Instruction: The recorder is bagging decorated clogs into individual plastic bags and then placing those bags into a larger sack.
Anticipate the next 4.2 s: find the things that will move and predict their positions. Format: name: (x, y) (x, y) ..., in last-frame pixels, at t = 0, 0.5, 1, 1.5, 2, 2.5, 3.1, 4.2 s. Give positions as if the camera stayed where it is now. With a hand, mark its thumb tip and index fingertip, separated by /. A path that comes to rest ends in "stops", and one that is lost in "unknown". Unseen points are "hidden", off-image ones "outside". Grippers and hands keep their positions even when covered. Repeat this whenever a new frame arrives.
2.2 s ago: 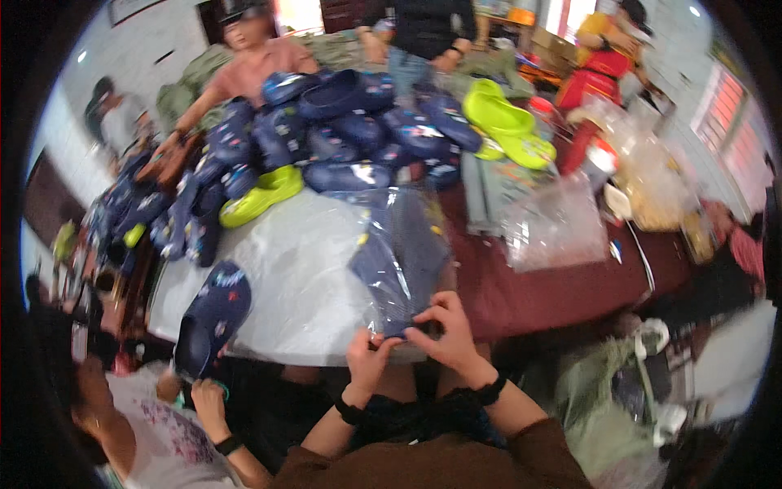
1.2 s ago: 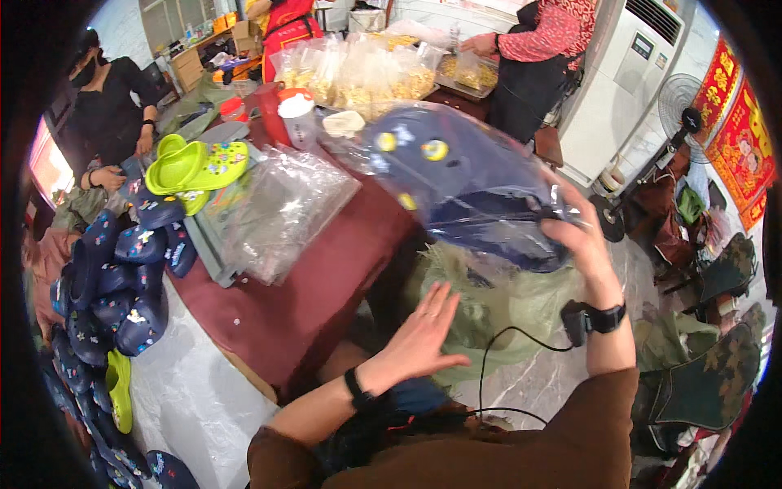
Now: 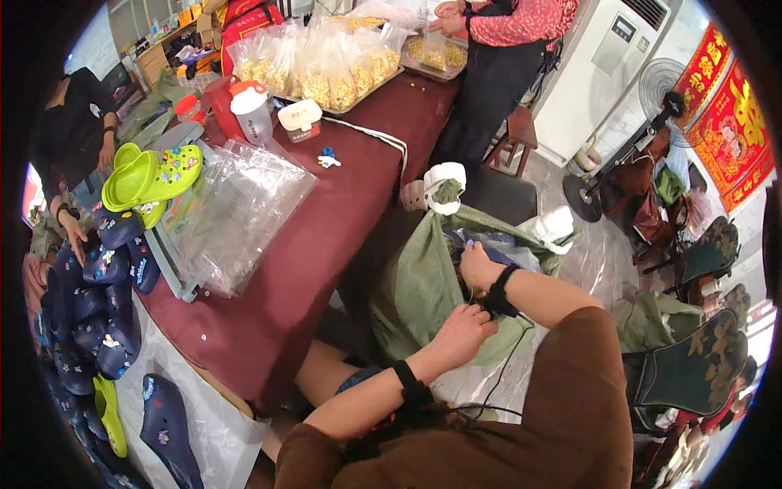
bagged pair of navy clogs: (495, 257) (486, 262) (481, 262) (474, 261) (474, 261) (474, 261) (474, 261) hidden
clear plastic bag: hidden hidden hidden hidden (283, 227) (288, 237) (233, 283) (117, 471)
navy clog with lettering charm: (169, 430) (169, 430) (169, 430) (169, 430) (169, 430) (169, 430) (169, 430) (180, 408)
stack of clear plastic bags: (244, 214) (244, 214) (244, 214) (233, 207) (291, 216) (291, 238) (275, 255) (179, 253)
green woven sack with open top: (452, 287) (451, 289) (445, 315) stops
left hand: (481, 339)/(493, 328) (474, 331)/(485, 320) (452, 349)/(462, 321) (288, 419)/(266, 398) (281, 403)/(256, 382) (312, 315)/(280, 281) (311, 338)/(270, 295) outside/(151, 474)
right hand: (480, 293)/(474, 272) (499, 295)/(484, 268) (457, 273)/(451, 250) (199, 302)/(190, 297) (266, 278)/(276, 263) (307, 272)/(310, 262) (287, 328)/(285, 321) (219, 460)/(216, 427)

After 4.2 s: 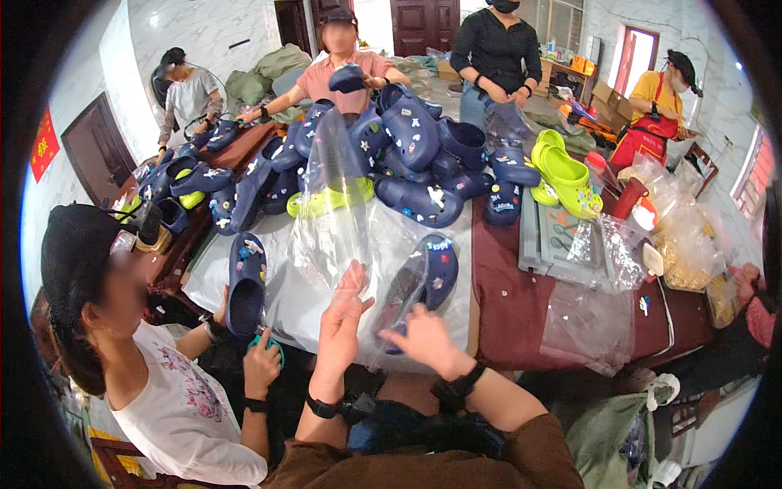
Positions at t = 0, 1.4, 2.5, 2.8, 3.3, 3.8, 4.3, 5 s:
clear plastic bag: (336, 220) (428, 285) (427, 279) (434, 289) (436, 284) (446, 291) (472, 267) (472, 267)
navy clog with lettering charm: (422, 287) (533, 310) (460, 334) (454, 307) (449, 299) (465, 289) (490, 283) (484, 271)
navy clog with flower charm: (419, 200) (419, 200) (419, 200) (419, 200) (419, 200) (419, 200) (419, 200) (391, 225)
left hand: (357, 298)/(359, 270) (443, 347)/(441, 320) (459, 343)/(467, 318) (457, 359)/(467, 331) (407, 355)/(397, 321) (387, 345)/(388, 321) (404, 263)/(400, 249) (386, 221)/(379, 229)
right hand: (383, 336)/(412, 326) (527, 363)/(540, 346) (476, 381)/(473, 364) (481, 328)/(465, 330) (451, 348)/(458, 333) (469, 333)/(479, 323) (488, 329)/(498, 319) (477, 337)/(489, 322)

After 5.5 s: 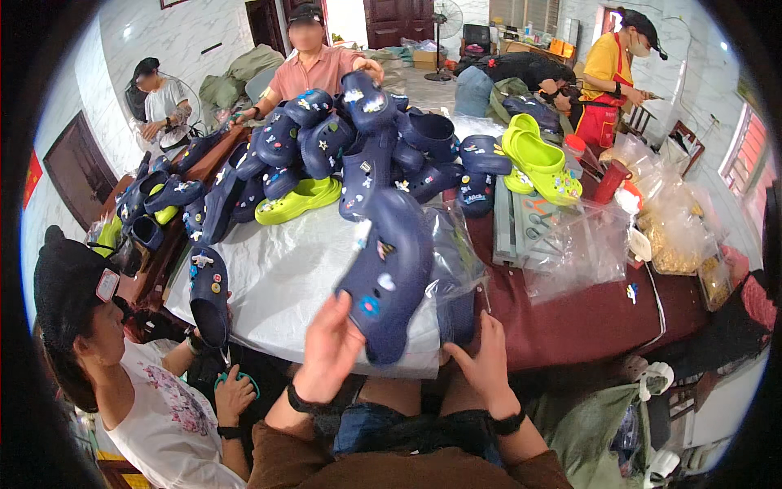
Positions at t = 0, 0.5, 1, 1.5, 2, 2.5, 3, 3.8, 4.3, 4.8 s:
clear plastic bag: (440, 263) (440, 263) (440, 263) (418, 271) (405, 266) (379, 258) (383, 267) (433, 274) (436, 267) (433, 261)
navy clog with lettering charm: (456, 287) (428, 287) (428, 287) (428, 287) (428, 287) (428, 287) (428, 287) (457, 290) (462, 284) (465, 273)
navy clog with flower charm: (387, 275) (490, 344) (509, 371) (433, 353) (416, 334) (397, 315) (398, 316) (414, 283) (421, 277) (420, 271)
left hand: (345, 290)/(363, 273) (449, 343)/(473, 334) (431, 387)/(428, 352) (386, 327)/(377, 299) (374, 331)/(368, 306) (367, 334)/(357, 306) (382, 339)/(379, 311) (396, 353)/(392, 324) (429, 347)/(405, 307) (441, 345)/(398, 300)
right hand: (450, 346)/(484, 311) (468, 416)/(493, 356) (550, 435)/(524, 396) (463, 377)/(449, 353) (431, 371)/(439, 338) (411, 335)/(415, 323) (417, 364)/(443, 332) (430, 352)/(465, 315) (452, 347)/(485, 290) (462, 326)/(481, 304)

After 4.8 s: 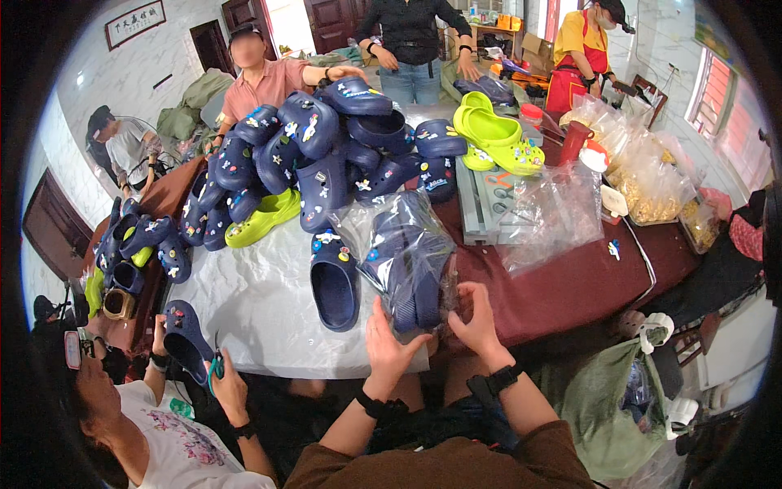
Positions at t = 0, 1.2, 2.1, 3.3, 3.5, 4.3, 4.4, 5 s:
clear plastic bag: (403, 254) (478, 274) (638, 389) (634, 401) stops
navy clog with lettering charm: (428, 259) (544, 283) (649, 381) hidden hidden hidden hidden hidden
navy clog with flower charm: (393, 267) (469, 281) (629, 397) hidden hidden hidden hidden hidden
left hand: (429, 336)/(378, 299) (429, 366)/(429, 339) (426, 358)/(431, 346) (433, 360)/(438, 345) (434, 353)/(436, 340) (413, 349)/(401, 338) (408, 348)/(393, 339) (418, 329)/(392, 330)
right hand: (446, 313)/(461, 289) (500, 310)/(514, 275) (645, 428)/(662, 400) (539, 367)/(539, 352) (542, 392)/(542, 384) outside outside outside

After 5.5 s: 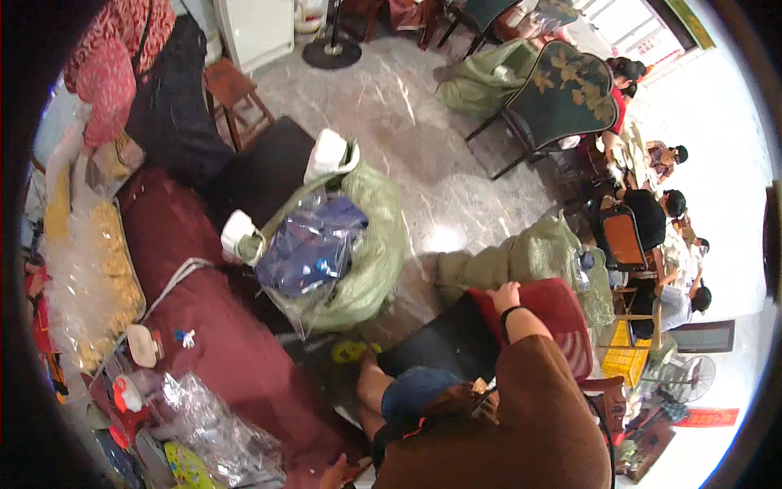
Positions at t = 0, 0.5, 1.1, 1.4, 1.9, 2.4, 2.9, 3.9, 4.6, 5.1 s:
red-backed chair with black seat: (495, 328) (493, 323) (510, 324) (504, 324) (506, 330) (519, 335) (510, 344) (509, 334) (515, 348) (515, 348)
left hand: (339, 450)/(345, 457) (294, 434)/(291, 440) (271, 449)/(260, 441) (247, 403)/(234, 389) (265, 310)/(257, 295) (442, 260)/(442, 244) (511, 223)/(507, 208) (539, 192)/(538, 193) (572, 198)/(572, 189) (558, 212)/(561, 199)
right hand: (495, 296)/(490, 288) (507, 283)/(509, 270) (568, 289)/(567, 291) (563, 285)/(562, 288) (565, 300)/(563, 302) (560, 292)/(561, 293) (549, 300)/(553, 300) (563, 295)/(564, 296) (551, 258)/(550, 261) (539, 262)/(537, 265)

